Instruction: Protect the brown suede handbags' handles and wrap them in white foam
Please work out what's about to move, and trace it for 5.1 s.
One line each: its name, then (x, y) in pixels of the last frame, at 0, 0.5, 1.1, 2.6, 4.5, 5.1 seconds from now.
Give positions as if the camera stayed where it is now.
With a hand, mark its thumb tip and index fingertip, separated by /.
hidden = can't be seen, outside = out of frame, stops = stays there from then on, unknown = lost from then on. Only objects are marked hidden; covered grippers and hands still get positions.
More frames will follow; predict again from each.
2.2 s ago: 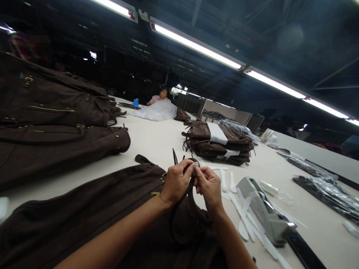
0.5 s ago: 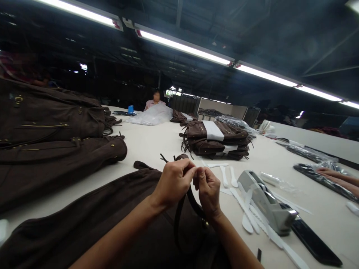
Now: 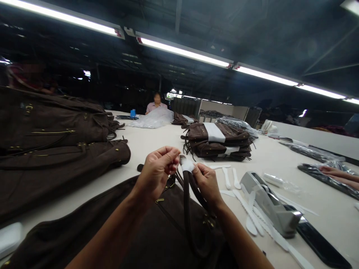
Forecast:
brown suede handbag: (149, 235) (140, 239) (129, 236) (138, 247) outside (140, 264)
white foam strip: (187, 164) (190, 163) (191, 156) (204, 133) (225, 107) (173, 154)
left hand: (182, 151)/(177, 157) (194, 183)/(189, 185) (203, 166)/(200, 167) (194, 147)/(187, 128) (194, 121)/(193, 121) (158, 156)/(157, 160)
right hand: (192, 165)/(197, 180) (195, 156)/(198, 170) (193, 151)/(197, 163) (208, 108)/(211, 119) (225, 92)/(229, 105) (223, 149)/(221, 146)

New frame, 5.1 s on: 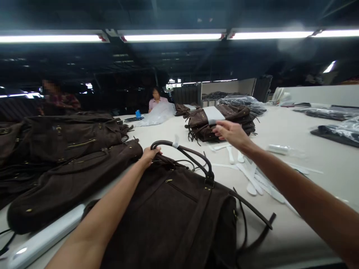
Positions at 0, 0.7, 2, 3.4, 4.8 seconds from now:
brown suede handbag: (165, 220) (167, 232) (85, 175) (176, 200) (180, 176)
white foam strip: (176, 142) (168, 141) hidden hidden hidden
left hand: (163, 146)/(163, 149) (153, 181)/(149, 170) unknown
right hand: (213, 129)/(213, 126) (209, 181)/(208, 179) unknown

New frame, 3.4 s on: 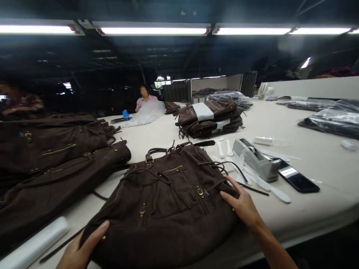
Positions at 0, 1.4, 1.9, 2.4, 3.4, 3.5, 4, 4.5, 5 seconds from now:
brown suede handbag: (165, 202) (162, 178) (174, 186) (180, 194) (178, 194) (180, 194) (182, 200) (184, 200) (178, 193)
white foam strip: hidden hidden (179, 121) (182, 137) (178, 139) stops
left hand: (109, 220)/(112, 218) (177, 232)/(170, 209) unknown
right hand: (223, 190)/(226, 177) outside (148, 227)/(145, 201) (223, 221)/(210, 196) (229, 206)/(232, 173) (231, 209)/(237, 175) (240, 207)/(245, 183) (235, 222)/(228, 193) (207, 199)/(214, 195)

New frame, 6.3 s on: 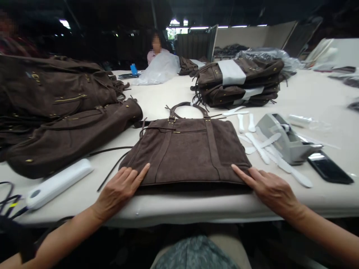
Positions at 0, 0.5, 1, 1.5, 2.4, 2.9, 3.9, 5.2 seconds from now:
brown suede handbag: (188, 153) (189, 153) (182, 158) (183, 150) (179, 155) (184, 146) (192, 140) (203, 143)
left hand: (136, 177)/(151, 165) (128, 190)/(148, 171) (233, 139)/(230, 131) (225, 186)/(238, 169) (221, 190)/(234, 174) (219, 162)/(226, 153) (225, 163)/(237, 156) (231, 167)/(246, 158)
right hand: (257, 176)/(236, 166) (256, 195)/(237, 179) (259, 196)/(233, 183) (255, 197)/(230, 182) (229, 146)/(236, 149) (228, 147)/(230, 148) (229, 131)/(230, 131) (262, 179)/(252, 166)

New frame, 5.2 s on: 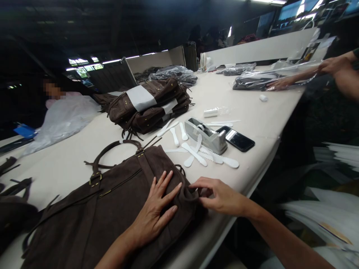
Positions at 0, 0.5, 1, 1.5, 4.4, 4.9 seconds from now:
brown suede handbag: (118, 213) (121, 213) (107, 222) (113, 208) outside outside
left hand: (174, 204)/(181, 185) (175, 212)/(193, 197) (176, 220)/(196, 205) (175, 223)/(191, 210) outside outside
right hand: (200, 200)/(188, 192) (195, 193)/(197, 190) (183, 195)/(178, 176) (196, 192)/(194, 192) unknown

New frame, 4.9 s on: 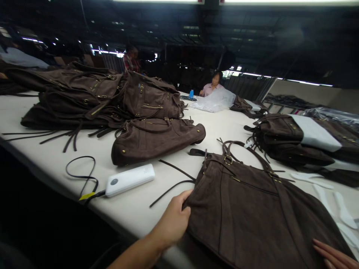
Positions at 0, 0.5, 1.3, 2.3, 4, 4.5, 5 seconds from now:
brown suede handbag: (258, 213) (261, 219) (263, 232) (265, 230) (247, 206) (238, 202) (241, 209)
left hand: (194, 212)/(203, 197) (210, 189)/(206, 190) (195, 189)/(193, 192) (208, 204)/(214, 199) (230, 220)/(221, 196) (227, 218)/(220, 197) (221, 219)/(221, 197)

